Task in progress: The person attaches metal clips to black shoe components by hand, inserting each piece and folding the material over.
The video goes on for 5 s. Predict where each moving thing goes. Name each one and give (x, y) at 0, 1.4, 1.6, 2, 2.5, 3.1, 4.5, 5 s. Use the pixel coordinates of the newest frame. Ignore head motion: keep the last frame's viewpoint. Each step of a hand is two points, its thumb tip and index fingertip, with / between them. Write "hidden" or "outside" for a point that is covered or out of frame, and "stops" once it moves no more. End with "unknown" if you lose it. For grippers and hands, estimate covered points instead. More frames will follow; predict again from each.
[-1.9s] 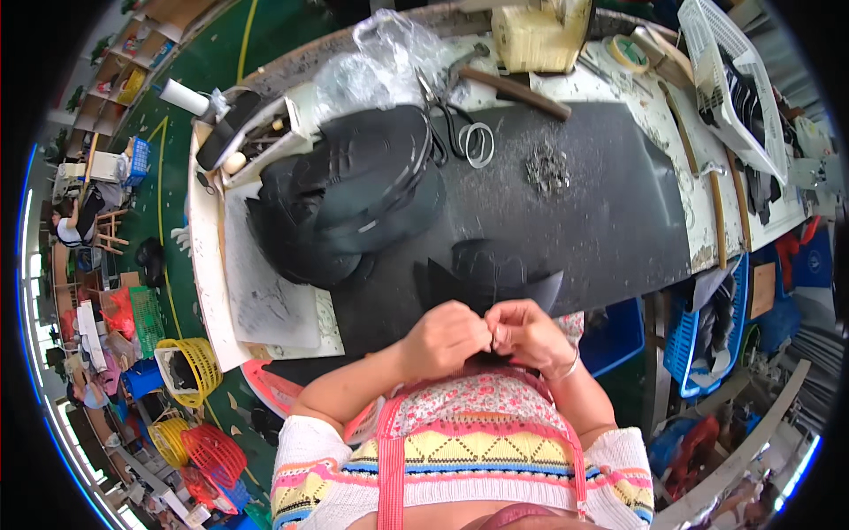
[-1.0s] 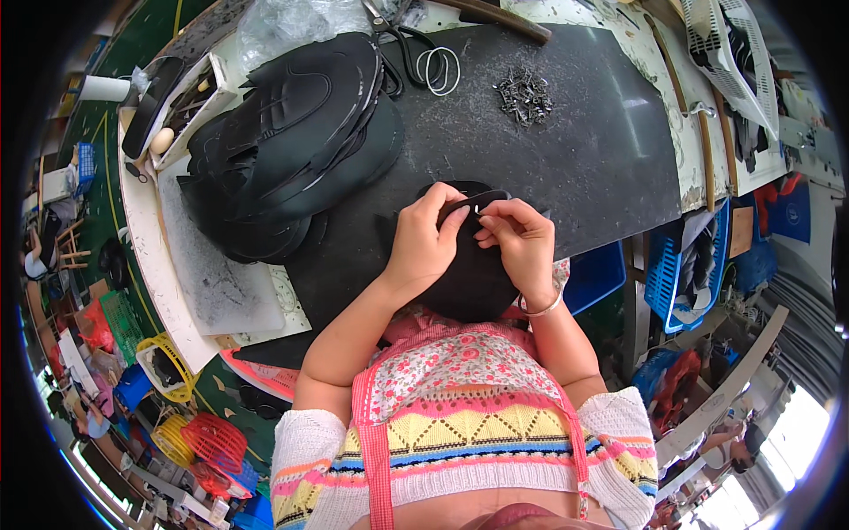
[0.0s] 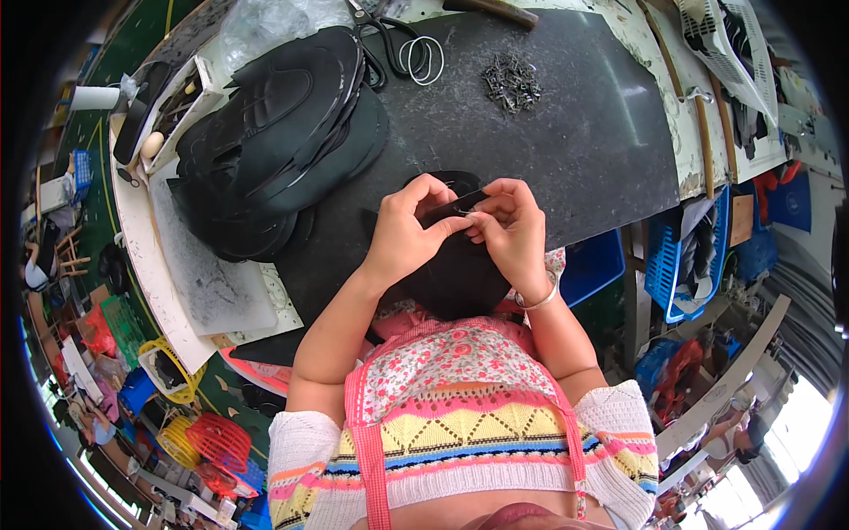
black leather shoe upper: (458, 262) (459, 269) (463, 264) (459, 267) (470, 279) (471, 283) (450, 270) (444, 246)
left hand: (458, 215)/(450, 202) (461, 227)/(457, 208) (462, 223)/(458, 205) (461, 222)/(461, 203) (457, 237)/(457, 234) (446, 249)/(457, 246) (433, 228)/(438, 217) (422, 200)/(422, 180)
right hand: (475, 212)/(479, 197) (469, 223)/(478, 213) (482, 207)/(486, 204) (476, 209)/(480, 207) (485, 233)/(498, 230) (483, 250)/(494, 244) (470, 224)/(475, 226) (490, 91)/(511, 86)

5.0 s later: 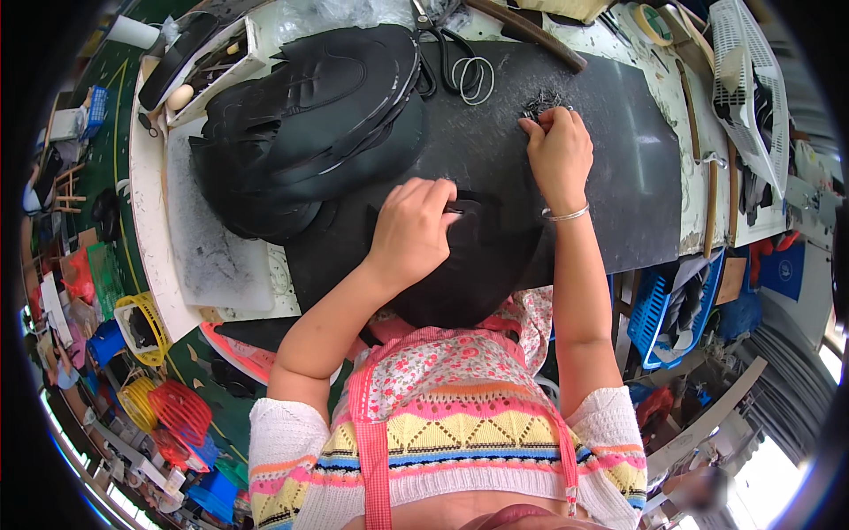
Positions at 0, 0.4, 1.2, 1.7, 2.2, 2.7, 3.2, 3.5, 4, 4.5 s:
black leather shoe upper: (332, 95) (352, 95) (456, 248) (456, 248) (456, 248) (456, 248) (456, 248) (456, 248) (454, 271) (456, 278)
small metal clip: hidden (542, 131) (503, 227) (470, 300) (467, 291) (473, 287) (474, 294) (464, 253) (462, 223) (460, 231)
left hand: (444, 214)/(449, 195) (384, 149)/(391, 110) (473, 284)/(466, 280) (449, 307)/(463, 298) (458, 293)/(459, 288) (466, 297)/(469, 276) (454, 290)/(462, 285) (446, 243)/(443, 226) (446, 205)/(441, 205) (461, 239)/(447, 221)
right hand: (527, 122)/(547, 122) (535, 140)/(547, 139) (487, 289)/(481, 285) (473, 293)/(462, 294) (471, 287)/(467, 282) (474, 278)/(471, 274) (473, 286)/(470, 281) (474, 247)/(473, 243) (470, 220)/(467, 216) (469, 222)/(502, 189)

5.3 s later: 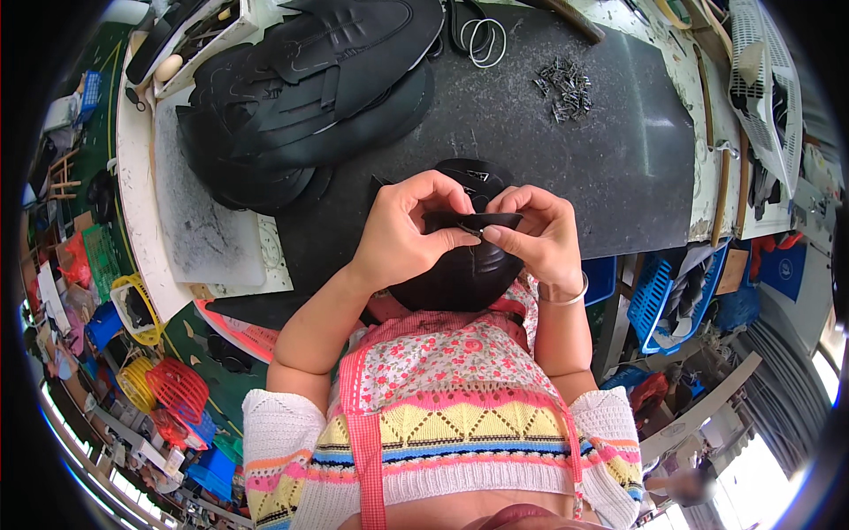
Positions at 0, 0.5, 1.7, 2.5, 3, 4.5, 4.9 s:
black leather shoe upper: (462, 265) (462, 266) (484, 279) (484, 276) (472, 277) hidden hidden
black leather shoe upper: (350, 40) (350, 40) (350, 40) (350, 40) (350, 40) (480, 242) (472, 222)
small metal clip: hidden hidden hidden hidden hidden (546, 168) (519, 218)
left hand: (474, 236)/(461, 208) (472, 232)/(468, 206) (462, 244)/(474, 246) (463, 235)/(470, 239) (454, 242)/(467, 234) (442, 286)/(458, 259) (481, 227)/(482, 229)
right hand: (486, 234)/(500, 215) (487, 217)/(485, 204) (511, 244)/(514, 242) (506, 238)/(522, 249) (501, 238)/(510, 253) (558, 159)/(558, 159) (511, 241)/(503, 237)

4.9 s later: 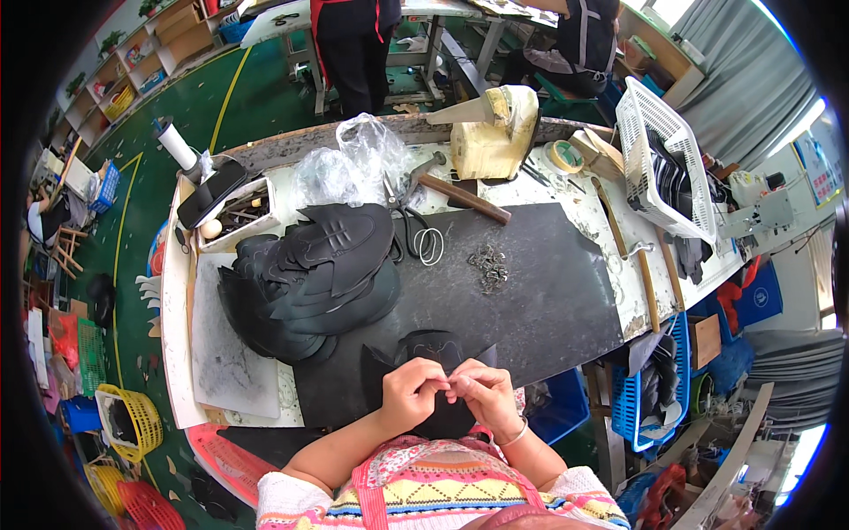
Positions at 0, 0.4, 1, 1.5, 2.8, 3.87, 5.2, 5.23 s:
black leather shoe upper: (438, 371) (438, 371) (438, 371) (438, 371) (434, 396) (434, 398) (456, 406) (455, 406)
small metal clip: (466, 365) (450, 402) (446, 408) (456, 414) (441, 362) (455, 362) hidden hidden
left hand: (440, 375)/(440, 375) (432, 409)/(445, 404) (439, 410)/(439, 402) (451, 418)/(448, 405) (427, 350)/(423, 350) (446, 356)/(443, 347) (437, 378)/(444, 375) (437, 377)/(444, 374)
right hand: (462, 381)/(455, 379) (458, 397)/(444, 400) (449, 405)/(446, 398) (451, 407)/(452, 401) (445, 359)/(443, 356) (461, 353)/(465, 347) (466, 381)/(479, 379) (466, 380)/(479, 379)

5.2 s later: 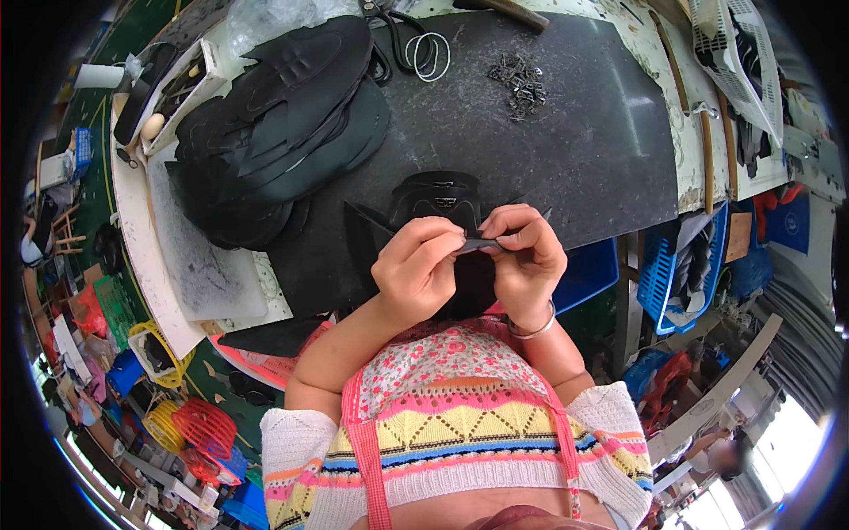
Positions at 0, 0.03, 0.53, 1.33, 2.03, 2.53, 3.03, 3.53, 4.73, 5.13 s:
black leather shoe upper: (474, 276) (473, 276) (469, 284) (460, 270) (438, 249) hidden hidden hidden hidden hidden
black leather shoe upper: (297, 77) (297, 77) (297, 77) (297, 77) (305, 87) (456, 255) (454, 244) stops
small metal clip: hidden hidden hidden hidden hidden (528, 195) hidden hidden (477, 290) (470, 214)
left hand: (447, 240)/(457, 238) (447, 238)/(456, 236) (437, 242)/(445, 249) (435, 223)/(438, 219) (351, 108)/(339, 69) (432, 309)/(443, 276) (431, 245)/(436, 256) (429, 241)/(437, 252) (469, 291)/(473, 280) (438, 204)/(424, 175)
right hand: (487, 241)/(506, 242) (488, 240)/(506, 243) (486, 248)/(501, 257) (471, 220)/(482, 217) (529, 131)/(533, 131) (534, 173)/(533, 172) (457, 260)/(450, 262) (458, 248)/(439, 251) (473, 280)/(470, 278) (480, 218)/(477, 211)

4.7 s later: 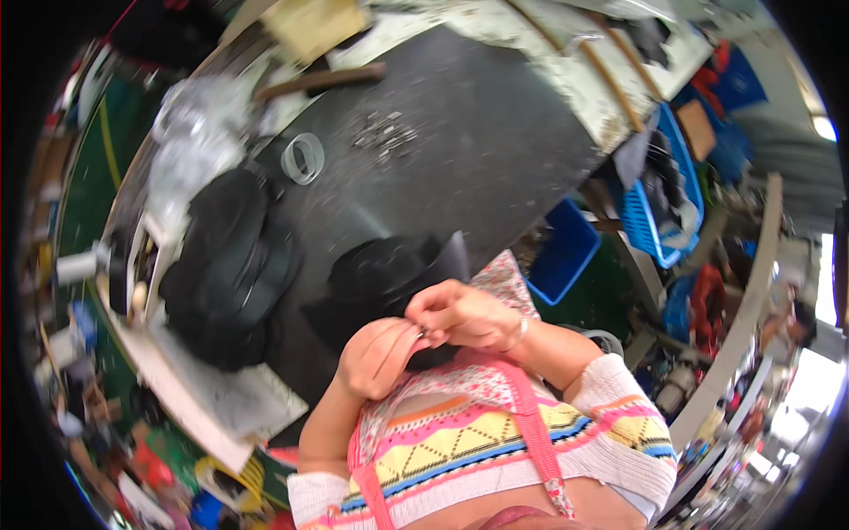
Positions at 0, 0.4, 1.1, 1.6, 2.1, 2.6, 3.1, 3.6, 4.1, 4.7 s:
black leather shoe upper: (391, 291) (391, 291) (398, 317) (404, 326) (406, 325) (405, 327) (409, 334) (410, 325) (422, 324) (424, 324)
small metal clip: (424, 333) (394, 272) (394, 268) (394, 289) (395, 293) (397, 299) (398, 291) (399, 283) hidden hidden
left hand: (419, 336)/(412, 327) (367, 275)/(344, 259) (374, 269)/(369, 266) (391, 291)/(367, 285) (393, 298)/(364, 294) (395, 303)/(375, 289) (394, 306)/(383, 297) (390, 293)/(378, 279) (396, 298)/(383, 297) (383, 305)/(384, 305)
right hand: (419, 325)/(415, 324) (403, 270)/(399, 266) (400, 264)/(396, 259) (400, 281)/(403, 266) (399, 297)/(396, 267) (402, 289)/(394, 274) (401, 292)/(398, 284) (403, 281)/(404, 269) (424, 278)/(419, 280) (428, 293)/(421, 286)

